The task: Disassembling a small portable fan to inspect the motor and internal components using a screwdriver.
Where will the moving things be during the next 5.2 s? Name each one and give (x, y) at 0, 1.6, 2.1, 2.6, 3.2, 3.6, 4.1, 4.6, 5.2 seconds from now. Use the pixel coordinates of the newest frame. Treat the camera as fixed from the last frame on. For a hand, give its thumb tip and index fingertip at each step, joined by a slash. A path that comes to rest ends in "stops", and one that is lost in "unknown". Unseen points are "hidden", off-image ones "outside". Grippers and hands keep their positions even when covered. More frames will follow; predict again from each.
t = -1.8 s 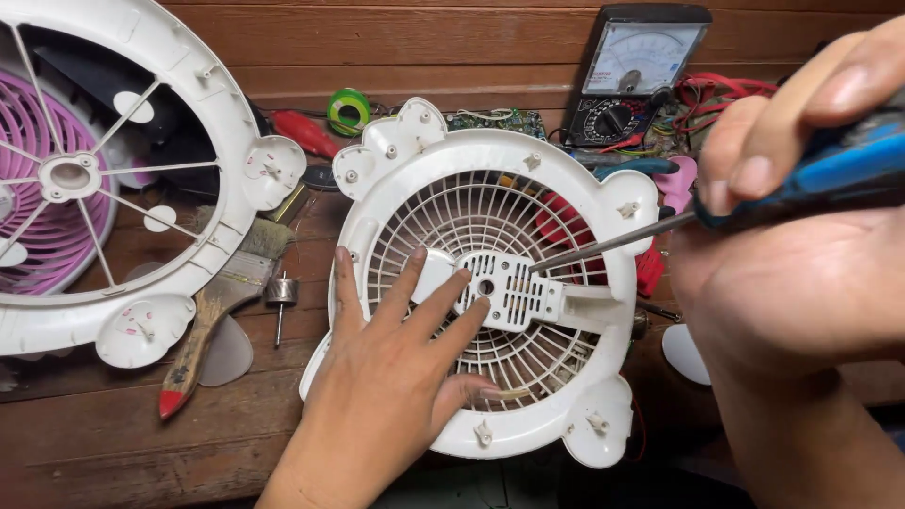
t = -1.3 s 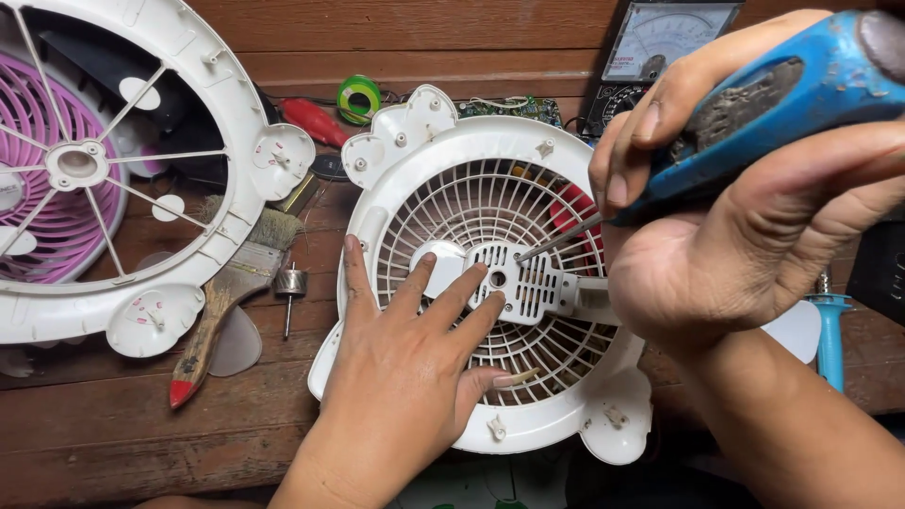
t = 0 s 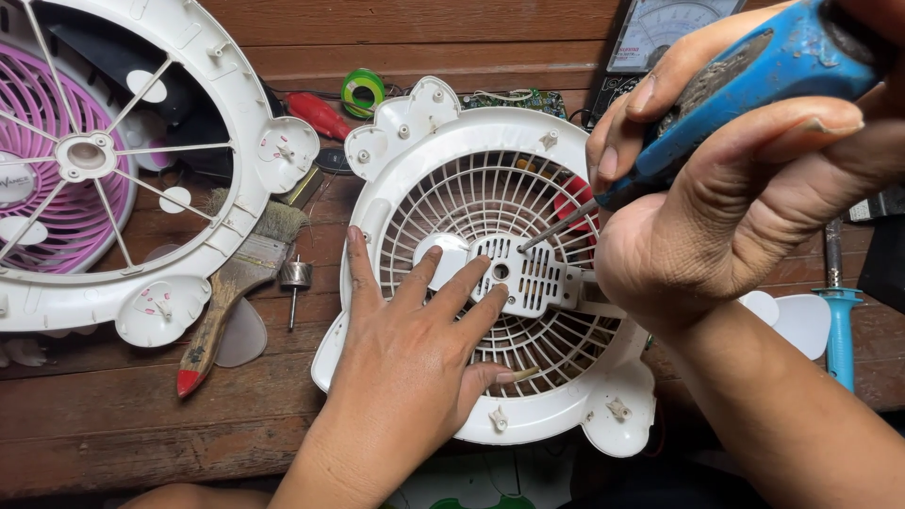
blue-handled screwdriver: (679, 134) hidden hidden (607, 145) (595, 146) (623, 103) (600, 135) (616, 98) (601, 146)
left hand: (515, 379)/(503, 290) (495, 330)/(522, 229) (501, 333)/(521, 221) (494, 326)/(523, 225) (502, 330)/(524, 224) stops

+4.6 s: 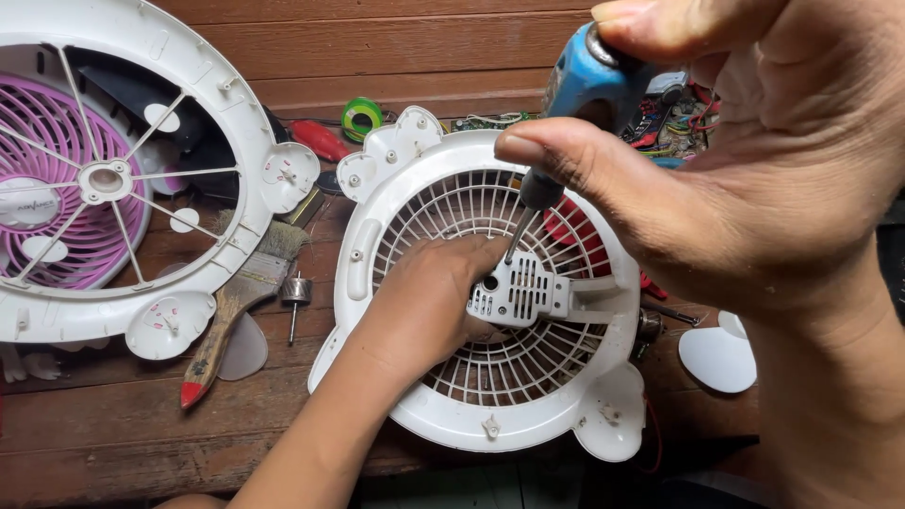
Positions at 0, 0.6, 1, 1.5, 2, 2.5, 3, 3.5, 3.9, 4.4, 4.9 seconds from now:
blue-handled screwdriver: (568, 116) (560, 159) (560, 166) (562, 161) (556, 159) (584, 132) (577, 132) (527, 176) (551, 154) (529, 176) (577, 145)
left hand: (495, 343)/(512, 240) (497, 343)/(510, 238) (498, 343)/(508, 240) (493, 339)/(510, 242) (491, 340)/(509, 236) (491, 339)/(507, 242) (490, 338)/(512, 237) (510, 353)/(521, 228) (516, 342)/(512, 240) stops
right hand: (519, 142)/(666, 3) (555, 142)/(697, 18) (566, 133)/(681, 21) (580, 115)/(671, 23) (599, 150)/(639, 45) (546, 141)/(665, 31) (559, 116)/(664, 33) (538, 157)/(634, 43) (537, 171)/(641, 55) (539, 205)/(628, 62) (533, 99)/(657, 37)

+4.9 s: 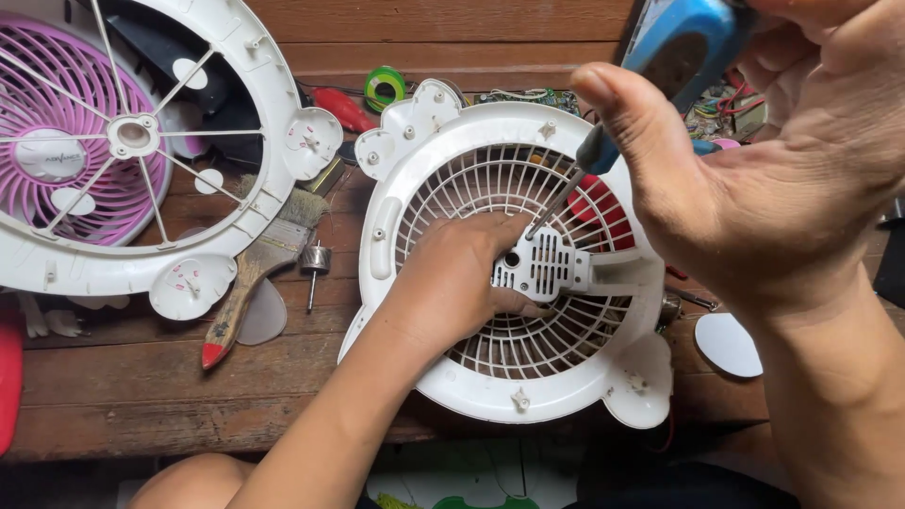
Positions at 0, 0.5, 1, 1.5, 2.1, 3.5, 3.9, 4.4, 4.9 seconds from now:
blue-handled screwdriver: (629, 106) (668, 138) (726, 227) (688, 243) (601, 278) hidden (589, 239) (595, 245) (615, 265)
left hand: (539, 318)/(534, 215) (531, 314)/(525, 208) (539, 313)/(520, 211) (538, 314)/(520, 211) (527, 310)/(522, 212) (521, 307)/(523, 210) (520, 309)/(522, 210) (524, 309)/(521, 210) (534, 314)/(523, 209)
right hand: (585, 58)/outside (585, 145)/(686, 78) (688, 222)/(679, 219) (627, 253)/(653, 260) (673, 330)/(703, 223) unknown

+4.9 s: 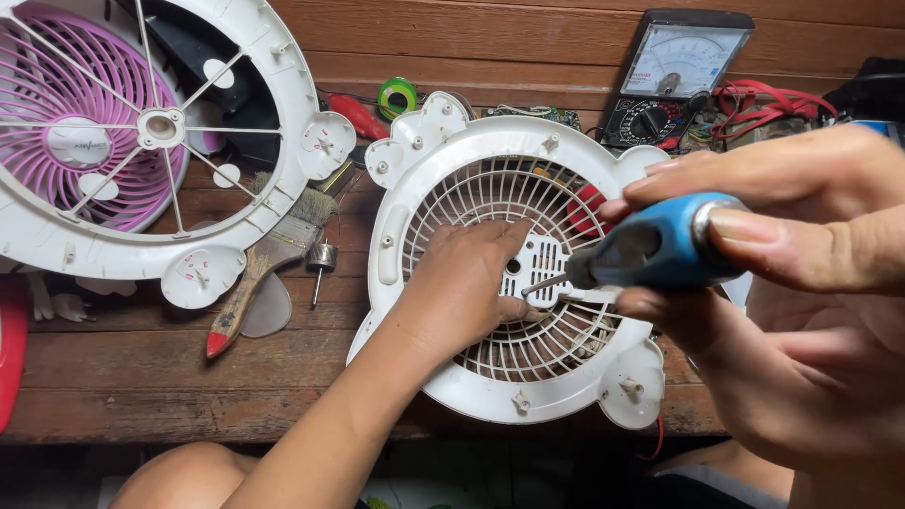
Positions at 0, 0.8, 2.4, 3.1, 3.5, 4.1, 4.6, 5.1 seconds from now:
blue-handled screwdriver: (622, 257) (623, 254) (579, 280) (630, 246) (617, 265) (655, 239) (662, 241) (645, 252)
right hand: (614, 281)/(722, 207) (624, 275)/(664, 213) (754, 149)/(878, 108) (602, 200)/(638, 192) (547, 288)/(619, 292) (625, 240)/(755, 190) (698, 315)/(744, 270) (589, 281)/(693, 252)

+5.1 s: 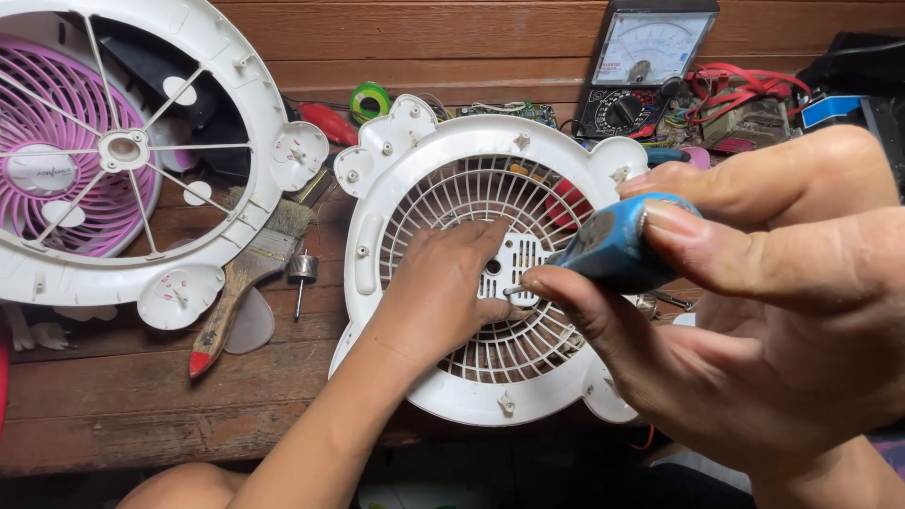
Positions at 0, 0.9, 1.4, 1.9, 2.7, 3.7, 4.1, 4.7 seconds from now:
blue-handled screwdriver: (594, 250) (572, 254) (574, 268) (575, 264) (567, 290) (747, 268) (761, 244) (776, 219)
white fan housing with grille and motor mount: (493, 266) (493, 267) (493, 269) (491, 269) (491, 269) (492, 269) (514, 266) (497, 267)
left hand: (514, 317)/(505, 221) (517, 316)/(508, 221) (509, 318)/(510, 223) (517, 319)/(506, 221) (514, 319)/(506, 223) (517, 325)/(508, 223) (509, 296)/(501, 190) (416, 258)/(341, 169)
right hand: (542, 283)/(640, 248) (570, 277)/(611, 224) (572, 278)/(579, 238) (559, 319)/(638, 256) (647, 330)/(634, 286) (830, 264)/(880, 241) unknown

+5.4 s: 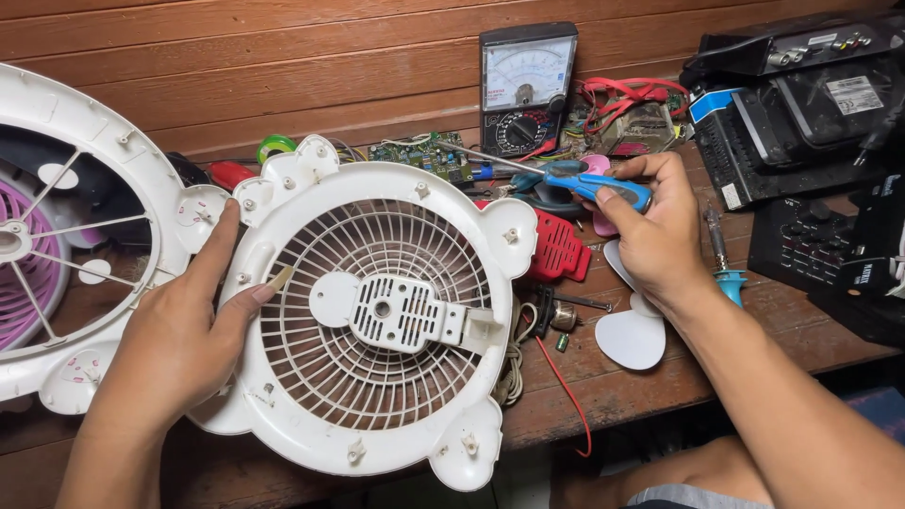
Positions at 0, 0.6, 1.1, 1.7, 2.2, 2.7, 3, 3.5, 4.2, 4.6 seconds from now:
blue-handled screwdriver: (554, 174) (526, 190) (519, 191) stops
white three-blade fan propeller: (645, 301) (645, 301) (645, 301) (652, 300) (631, 282) (663, 257) (666, 256) (644, 297) (635, 306) (710, 267)
left hand: (264, 287)/(235, 204) (266, 290)/(242, 202) (270, 290)/(230, 201) (273, 294)/(208, 206) (268, 290)/(207, 206) (275, 294)/(213, 208) (279, 295)/(215, 207) (278, 297)/(215, 209) (291, 309)/(218, 222) (293, 309)/(222, 220)
right hand: (602, 192)/(623, 174) (563, 213)/(574, 182) (612, 217)/(630, 176) (635, 320)/(675, 284) (629, 298)/(635, 265) (654, 276)/(673, 237) (655, 272)/(679, 236) (628, 314)/(666, 287) (627, 321)/(652, 286) (679, 285)/(698, 255)

